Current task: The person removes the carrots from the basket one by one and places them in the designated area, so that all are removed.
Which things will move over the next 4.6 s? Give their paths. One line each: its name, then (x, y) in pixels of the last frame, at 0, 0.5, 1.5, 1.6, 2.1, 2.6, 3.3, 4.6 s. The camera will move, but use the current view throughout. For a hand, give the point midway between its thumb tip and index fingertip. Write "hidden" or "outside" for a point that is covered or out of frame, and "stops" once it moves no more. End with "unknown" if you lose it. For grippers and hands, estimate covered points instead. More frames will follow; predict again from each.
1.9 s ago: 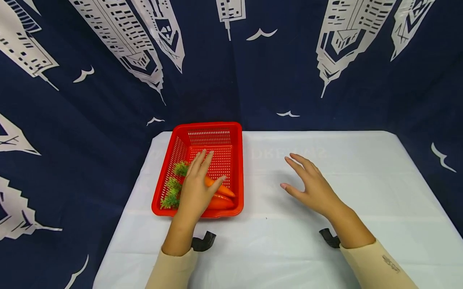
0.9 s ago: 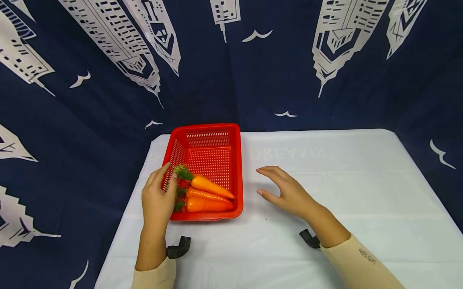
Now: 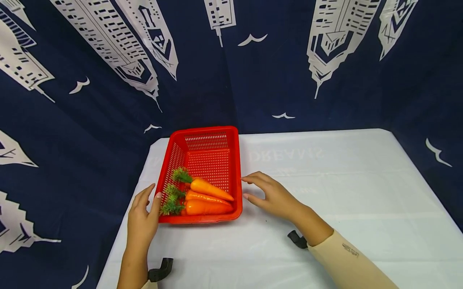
left hand: (162, 189) (160, 197) (165, 204) stops
right hand: (248, 188) (241, 189) (226, 189) (225, 188) (220, 185) (217, 187) (212, 185) (210, 186)

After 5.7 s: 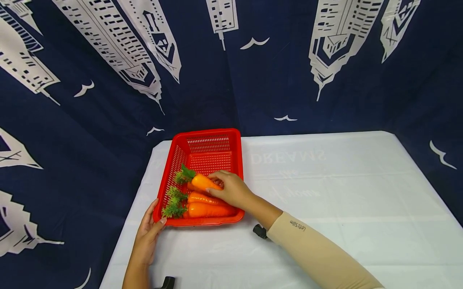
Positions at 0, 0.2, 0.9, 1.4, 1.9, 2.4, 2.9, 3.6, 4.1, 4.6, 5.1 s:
light orange carrot with broad leaves: (207, 185) (207, 183) (212, 177) (219, 173) (232, 171) (244, 170) (254, 171) (262, 175) (267, 178) (268, 184) (268, 186)
right hand: (212, 185) (213, 184) (216, 177) (225, 170) (238, 166) (251, 165) (261, 166) (269, 169) (273, 172) (274, 177) (275, 179)

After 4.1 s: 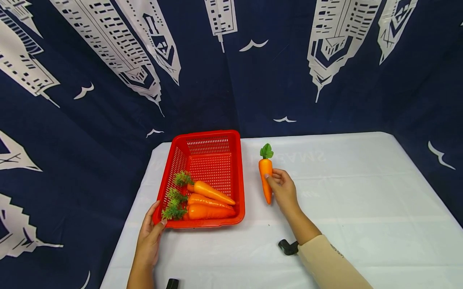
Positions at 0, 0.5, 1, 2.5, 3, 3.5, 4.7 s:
light orange carrot with broad leaves: (266, 179) (267, 185) (267, 187) stops
right hand: (273, 173) (274, 178) (274, 180) (277, 179) (279, 173) (276, 171) (257, 179)

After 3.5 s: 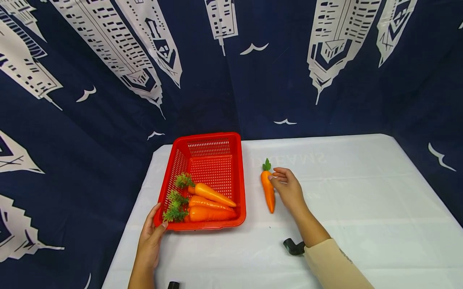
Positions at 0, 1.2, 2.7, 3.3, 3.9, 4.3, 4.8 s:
right hand: (277, 173) (257, 181) (232, 200) (220, 208) (211, 212) (208, 212) (207, 211)

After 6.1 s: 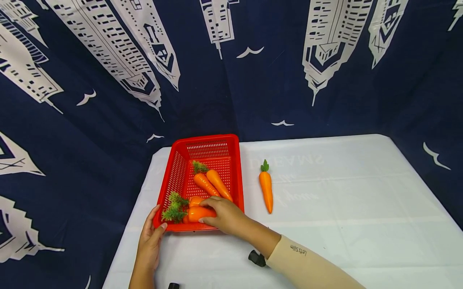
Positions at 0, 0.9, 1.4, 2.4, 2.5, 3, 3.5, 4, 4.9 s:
dark orange carrot with feathery leaves: (204, 214) (205, 207) (209, 202) (226, 183) (231, 180) (244, 177) (257, 177) (267, 179) (278, 184)
right hand: (205, 213) (206, 206) (211, 201) (233, 180) (237, 177) (251, 172) (264, 171) (275, 171) (286, 172)

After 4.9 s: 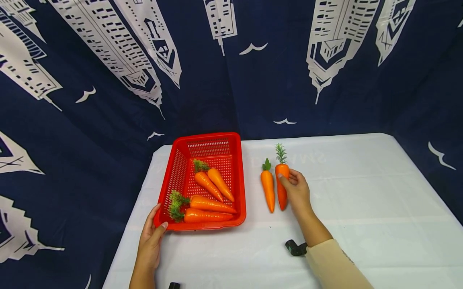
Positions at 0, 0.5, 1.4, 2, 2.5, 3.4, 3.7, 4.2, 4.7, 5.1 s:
dark orange carrot with feathery leaves: (282, 185) (283, 190) (279, 190) (280, 189) (279, 199) stops
right hand: (288, 172) (289, 176) (288, 176) (291, 176) (294, 173) (275, 173) (269, 177) (256, 182) (248, 188) (239, 192)

